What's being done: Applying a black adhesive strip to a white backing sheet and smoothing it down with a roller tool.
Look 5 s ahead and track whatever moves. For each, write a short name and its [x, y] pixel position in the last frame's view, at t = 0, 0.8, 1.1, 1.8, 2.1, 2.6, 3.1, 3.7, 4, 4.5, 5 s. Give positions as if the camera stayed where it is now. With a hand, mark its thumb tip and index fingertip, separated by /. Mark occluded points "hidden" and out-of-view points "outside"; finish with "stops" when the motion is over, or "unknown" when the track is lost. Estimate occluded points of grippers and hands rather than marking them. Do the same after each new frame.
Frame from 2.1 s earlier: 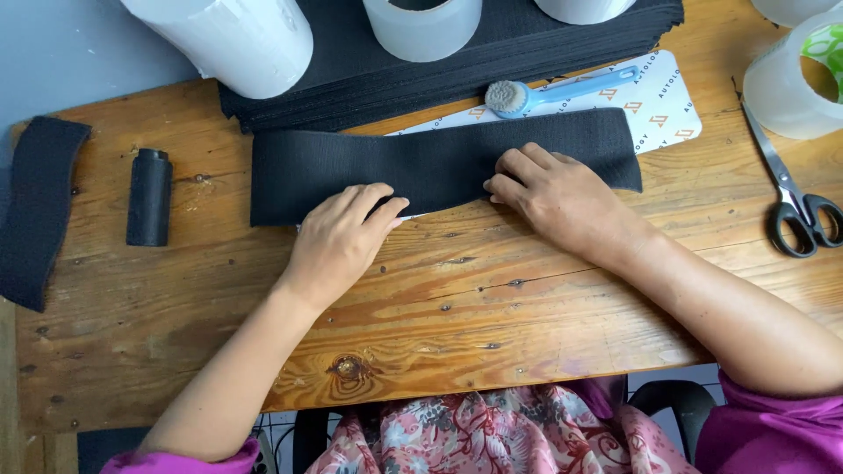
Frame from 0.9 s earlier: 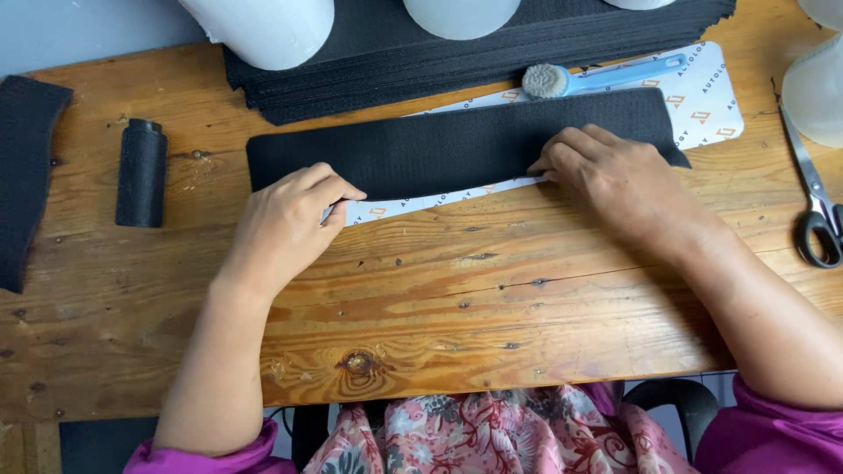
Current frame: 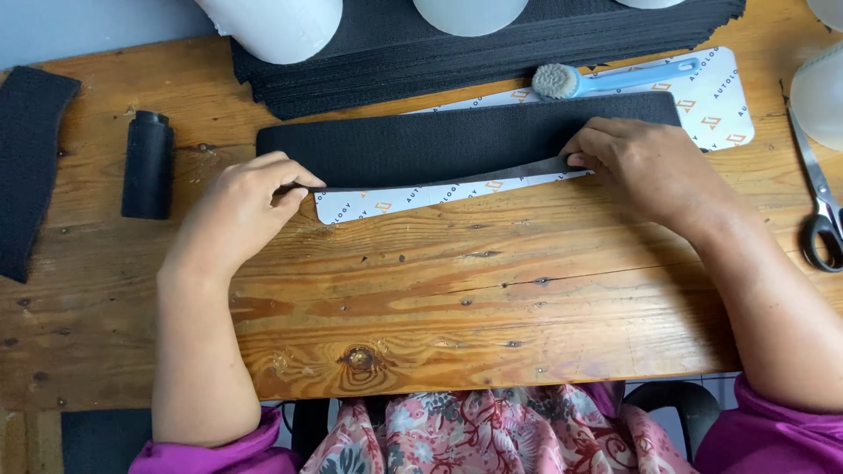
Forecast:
long black adhesive strip: [469, 146] [461, 151] [458, 151] [452, 154] [451, 155] [446, 161] [446, 155] [442, 155] [445, 155] [458, 158] [469, 145]
left hand: [301, 192]/[319, 187] [291, 186]/[307, 176] [287, 192]/[311, 188] [341, 188]/[348, 190] [342, 183]/[344, 184] [337, 189]/[340, 188] [335, 187]/[338, 187] [333, 189]/[342, 180] [342, 198]/[348, 181] [339, 184]/[331, 173] [318, 180]/[318, 172]
right hand: [583, 158]/[574, 159] [594, 146]/[602, 148] [586, 153]/[597, 152] [622, 168]/[634, 177] [621, 155]/[631, 169] [626, 175]/[635, 187] [611, 186]/[593, 163] [621, 151]/[617, 149] [624, 148]/[622, 146] [620, 142]/[646, 142] [630, 135]/[651, 136]

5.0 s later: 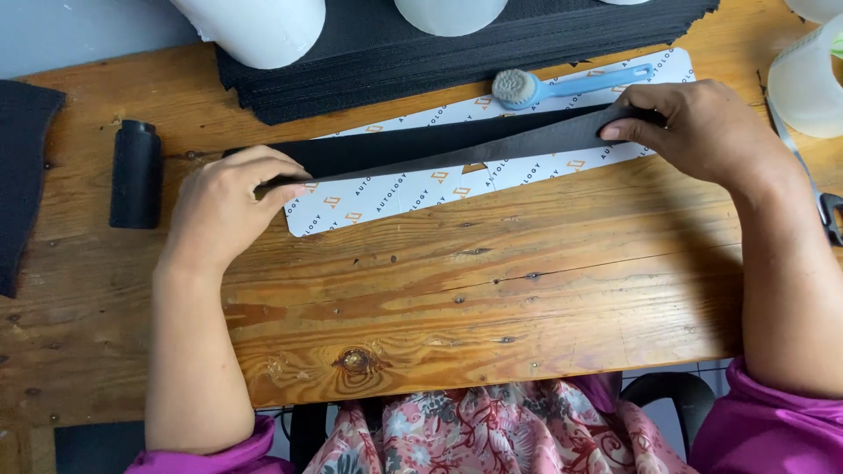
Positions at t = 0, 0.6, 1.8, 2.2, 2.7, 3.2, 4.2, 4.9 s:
long black adhesive strip: [454, 146] [452, 133] [446, 111] [437, 113] [439, 112] [454, 152] [446, 157] [436, 150]
left hand: [305, 185]/[305, 178] [280, 171]/[269, 168] [254, 137]/[239, 162] [235, 130]/[233, 137] [244, 127]/[231, 163] [250, 215]/[270, 198] [262, 210]/[262, 205] [299, 213]/[303, 194]
right hand: [611, 131]/[632, 131] [633, 104]/[651, 112] [640, 76]/[653, 83] [639, 76]/[634, 69] [633, 76]/[658, 93] [651, 148]/[626, 128] [634, 146]/[623, 141] [607, 164]/[596, 149]

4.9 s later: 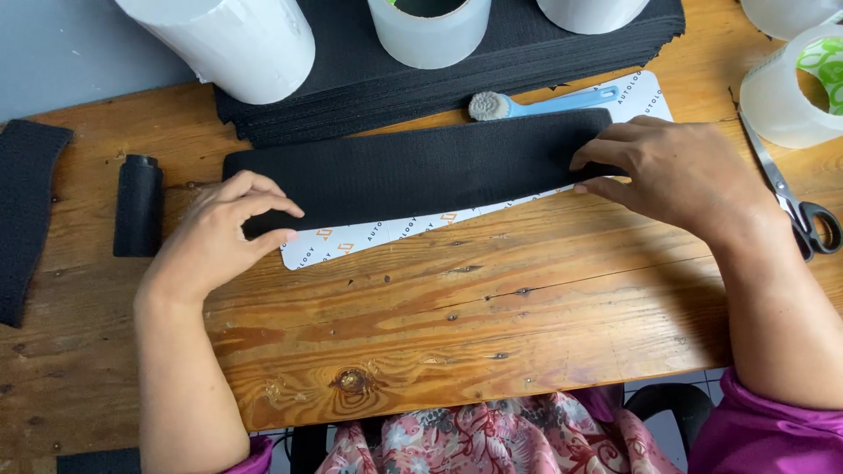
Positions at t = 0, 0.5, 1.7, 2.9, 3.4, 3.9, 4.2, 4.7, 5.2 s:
left hand: [295, 236]/[299, 218] [302, 215]/[307, 214] [287, 199]/[280, 196] [307, 215]/[304, 208] [321, 237]/[301, 203] [316, 224]/[297, 214] [313, 220]/[296, 213] [310, 223]/[294, 177] [313, 212]/[288, 200]
right hand: [589, 179]/[578, 165] [568, 194]/[574, 167] [540, 182]/[539, 155] [547, 166]/[551, 157] [553, 189]/[552, 173] [558, 177]/[563, 169] [554, 174]/[572, 170] [557, 181]/[558, 163] [561, 166]/[570, 152]

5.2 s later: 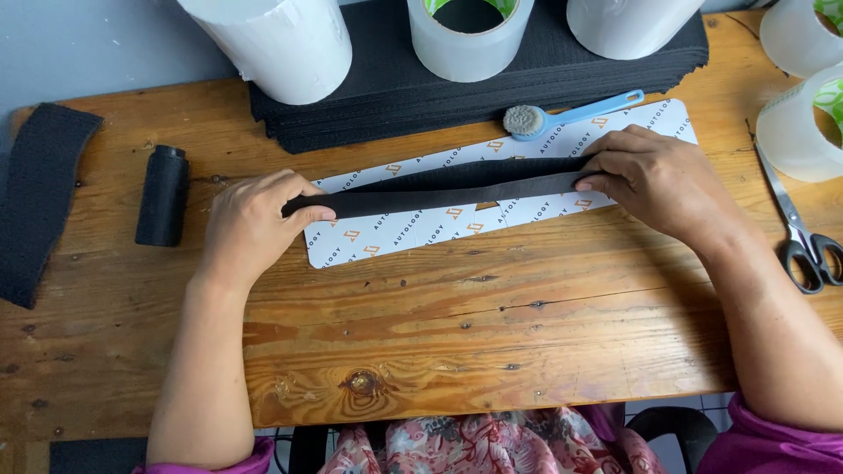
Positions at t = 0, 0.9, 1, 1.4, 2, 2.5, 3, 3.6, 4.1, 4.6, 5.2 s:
long black adhesive strip: [448, 186] [461, 196] [459, 203] [447, 213] [445, 213] [444, 222] [443, 224] [444, 221] [451, 202] [454, 200] [451, 189]
left hand: [334, 214]/[312, 200] [349, 262]/[343, 181] [350, 247]/[347, 180] [330, 207]/[315, 198] [329, 211]/[331, 187] [361, 205]/[357, 203] [356, 201]/[349, 218] [362, 205]/[357, 203] [325, 202]/[317, 182] [321, 199]/[303, 200] [294, 189]/[274, 184]
right hand: [580, 185]/[588, 172] [588, 170]/[588, 159] [584, 172]/[588, 142] [583, 173]/[582, 167] [579, 174]/[578, 169] [542, 191]/[540, 169] [540, 174]/[544, 190] [557, 183]/[559, 174] [598, 161]/[593, 146] [604, 165]/[581, 159] [608, 157]/[596, 142]

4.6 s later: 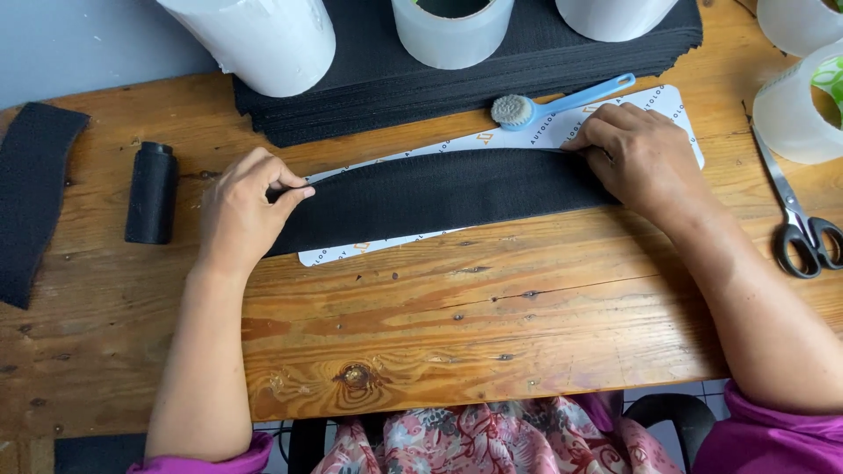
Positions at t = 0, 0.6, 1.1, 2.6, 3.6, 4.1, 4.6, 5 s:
long black adhesive strip: [445, 190] [441, 178] [438, 180] [439, 174] [439, 181] [434, 182] [422, 184] [415, 183]
left hand: [311, 191]/[292, 192] [283, 182]/[263, 177] [272, 195]/[259, 175] [252, 172]/[236, 183] [251, 174]/[239, 169] [267, 179]/[283, 154] [347, 247]/[360, 193] [339, 242]/[353, 192]
right hand: [598, 150]/[574, 144] [601, 142]/[588, 126] [630, 139]/[606, 124] [628, 144]/[621, 134] [641, 136]/[639, 134] [634, 140]/[635, 131] [609, 144]/[598, 138] [591, 235]/[581, 156]

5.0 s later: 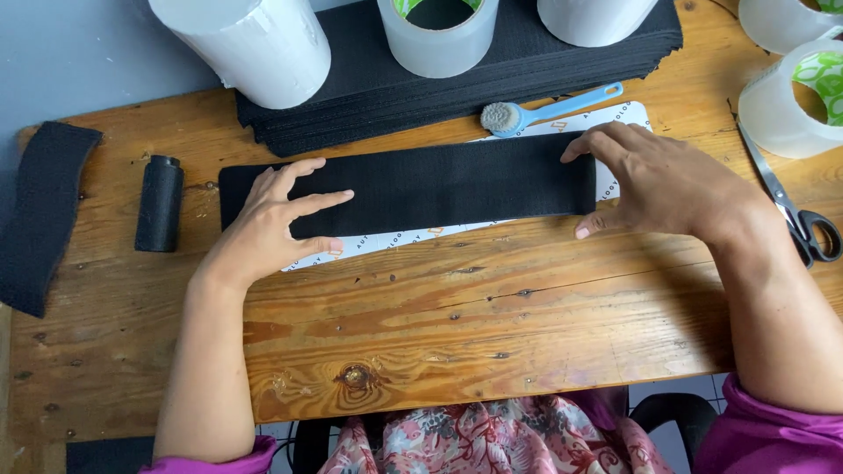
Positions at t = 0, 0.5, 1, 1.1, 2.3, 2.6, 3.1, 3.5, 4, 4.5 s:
long black adhesive strip: [408, 188] [416, 177] [437, 164] [439, 164] [436, 172] [434, 171] [430, 165] [437, 165] [442, 187] [445, 190]
left hand: [337, 247]/[349, 199] [312, 233]/[321, 198] [272, 214]/[273, 205] [273, 209]/[275, 207] [268, 188]/[266, 189] [269, 188]/[263, 186] [263, 203]/[262, 197] [279, 223]/[277, 216] [298, 257]/[296, 235] [305, 251]/[295, 220]
right hand: [581, 235]/[569, 159] [601, 176]/[589, 176] [631, 152]/[618, 153] [631, 152]/[626, 149] [616, 136]/[631, 146] [615, 136]/[628, 148] [628, 131]/[622, 129] [652, 119]/[628, 124] [623, 132]/[630, 97] [625, 126]/[624, 103]

